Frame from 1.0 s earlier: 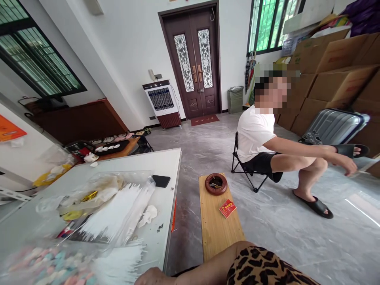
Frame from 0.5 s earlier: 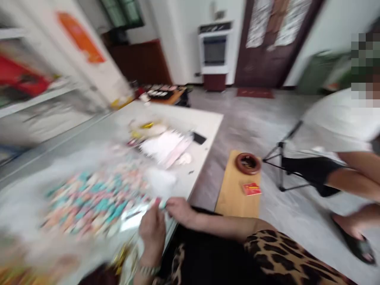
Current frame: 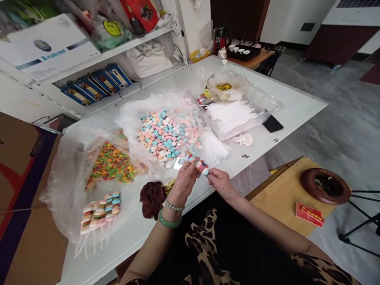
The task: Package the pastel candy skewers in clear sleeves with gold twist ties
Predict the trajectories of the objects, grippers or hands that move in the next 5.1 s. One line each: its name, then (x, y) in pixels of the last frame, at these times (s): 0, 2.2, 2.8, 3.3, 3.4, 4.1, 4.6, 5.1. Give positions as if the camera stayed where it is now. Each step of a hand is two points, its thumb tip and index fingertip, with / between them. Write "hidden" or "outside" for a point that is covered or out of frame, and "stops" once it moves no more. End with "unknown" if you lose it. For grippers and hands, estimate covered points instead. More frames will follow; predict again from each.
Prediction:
pastel candy skewer: (202, 168) (201, 166) (183, 165) (165, 169) (162, 169) (157, 170) (154, 174) (148, 175)
clear printed candy sleeve: (185, 162) (188, 164) (176, 165) (160, 166) (158, 167) (155, 169) (151, 173) (144, 175)
left hand: (195, 162)/(197, 162) (203, 165)/(203, 166) (185, 164)/(187, 167) (167, 167)/(171, 171) (165, 168)/(167, 174) (171, 179)/(169, 187) (165, 172)/(168, 176) (160, 172)/(166, 172)
right hand: (207, 176)/(209, 182) (200, 175)/(200, 175) (188, 167)/(191, 173) (177, 175)/(179, 178) (173, 174)/(175, 178) (175, 177)/(177, 181) (173, 179)/(176, 184) (163, 174)/(167, 179)

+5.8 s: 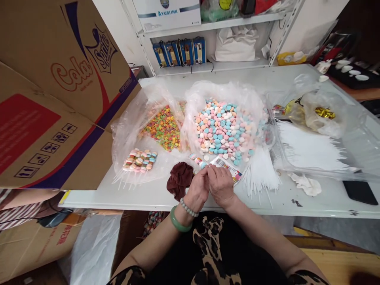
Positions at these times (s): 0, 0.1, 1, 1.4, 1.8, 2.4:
pastel candy skewer: (199, 162) (200, 163) (201, 177) (178, 169) (183, 169) (190, 168)
clear printed candy sleeve: (198, 161) (198, 162) (203, 174) (178, 167) (184, 167) (191, 166)
left hand: (210, 166)/(211, 168) (211, 167)/(214, 168) (199, 187)/(198, 189) (175, 179)/(172, 184) (181, 179)/(179, 184) (187, 179)/(183, 183)
right hand: (210, 173)/(207, 173) (211, 171)/(209, 177) (203, 170)/(203, 172) (210, 190)/(206, 192) (209, 184)/(208, 186) (226, 182)/(223, 183)

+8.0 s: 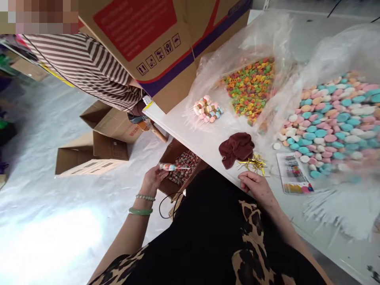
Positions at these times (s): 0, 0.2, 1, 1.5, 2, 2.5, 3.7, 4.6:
pastel candy skewer: hidden hidden hidden hidden hidden hidden (260, 129) (359, 193)
left hand: (162, 168)/(164, 168) (171, 167)/(169, 165) (223, 142)/(221, 146) (239, 150)/(240, 141) (225, 146)/(229, 142) (222, 145)/(227, 146) (249, 154)/(245, 155) (300, 179)/(295, 177)
right hand: (238, 176)/(237, 182) (248, 170)/(246, 174) (306, 177)/(301, 176) (308, 184)/(301, 181) (235, 145)/(231, 143) (236, 147)/(234, 149) (248, 150)/(243, 152) (348, 206)/(339, 207)

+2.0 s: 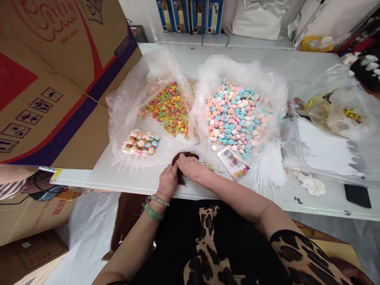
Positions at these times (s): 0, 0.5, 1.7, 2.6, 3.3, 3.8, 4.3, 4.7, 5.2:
pastel candy skewer: hidden hidden (191, 146) (268, 160) (257, 158) (248, 158) (246, 156) (255, 156) (262, 157)
clear printed candy sleeve: hidden hidden hidden (235, 164) (237, 164) (236, 160) (232, 154) (241, 159) (242, 158)
left hand: (177, 168)/(180, 162) (173, 171)/(177, 169) (192, 172)/(191, 173) (240, 165)/(238, 164) (240, 166)/(246, 163) (239, 165)/(239, 167) (239, 160)/(233, 160) (246, 161)/(240, 163) (244, 157)/(238, 156)
right hand: (183, 164)/(181, 163) (186, 166)/(186, 167) (190, 170)/(188, 173) (267, 173)/(265, 176) (250, 169)/(249, 170) (244, 172)/(245, 173) (243, 170)/(240, 165) (248, 170)/(248, 170) (253, 171)/(253, 173)

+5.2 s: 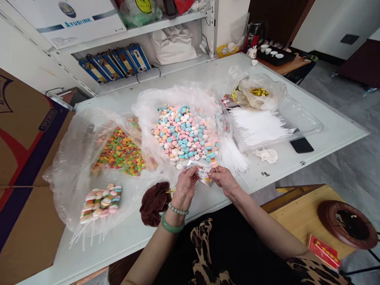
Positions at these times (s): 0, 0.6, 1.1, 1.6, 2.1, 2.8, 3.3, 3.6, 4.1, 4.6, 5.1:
pastel candy skewer: (211, 158) (209, 161) (228, 164) (232, 166) (222, 164) (205, 159) (199, 158) (199, 159) (198, 159) (197, 169) (197, 169)
clear printed candy sleeve: (197, 167) (199, 167) (214, 171) (218, 170) (205, 172) (195, 166) (191, 166) (187, 166) (188, 165) (171, 169) (172, 170)
left hand: (197, 166)/(195, 167) (194, 160)/(195, 162) (210, 165)/(208, 163) (207, 162)/(207, 163) (217, 170)/(217, 172) (200, 166)/(198, 168) (193, 167)/(195, 169) (193, 167)/(191, 170) (192, 166)/(193, 170) (170, 165)/(170, 166) (172, 163)/(173, 164)
right hand: (208, 175)/(212, 175) (210, 176)/(211, 176) (227, 180)/(229, 179) (229, 182)/(232, 182) (224, 176)/(226, 180) (205, 172)/(204, 171) (200, 169)/(200, 173) (198, 168)/(199, 171) (199, 170)/(201, 172) (210, 179)/(208, 182) (203, 179)/(204, 183)

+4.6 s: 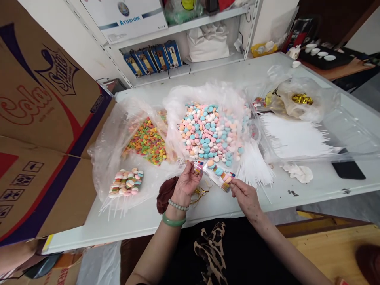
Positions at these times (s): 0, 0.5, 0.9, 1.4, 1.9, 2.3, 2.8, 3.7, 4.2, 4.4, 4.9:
pastel candy skewer: (218, 171) (219, 171) (218, 157) (226, 157) (222, 159) (224, 157) (216, 171) (212, 175) (209, 174) stops
clear printed candy sleeve: (191, 165) (193, 166) (206, 165) (213, 169) (211, 167) (208, 166) (192, 161) (197, 167) (192, 164) stops
left hand: (190, 161)/(191, 162) (193, 160)/(194, 161) (204, 162)/(206, 163) (217, 167)/(219, 170) (214, 170)/(214, 174) (203, 165)/(203, 166) (192, 159)/(193, 161) (204, 168)/(204, 167) (201, 167)/(203, 169) (200, 166)/(201, 170) (200, 167)/(200, 171)
right hand: (231, 184)/(227, 187) (224, 183)/(224, 187) (214, 174)/(214, 171) (222, 172)/(224, 170) (221, 171)/(223, 173) (230, 169)/(226, 171) (231, 183)/(225, 183) (221, 190)/(221, 191) (225, 183)/(221, 188) (218, 186)/(218, 188) (221, 183)/(219, 187)

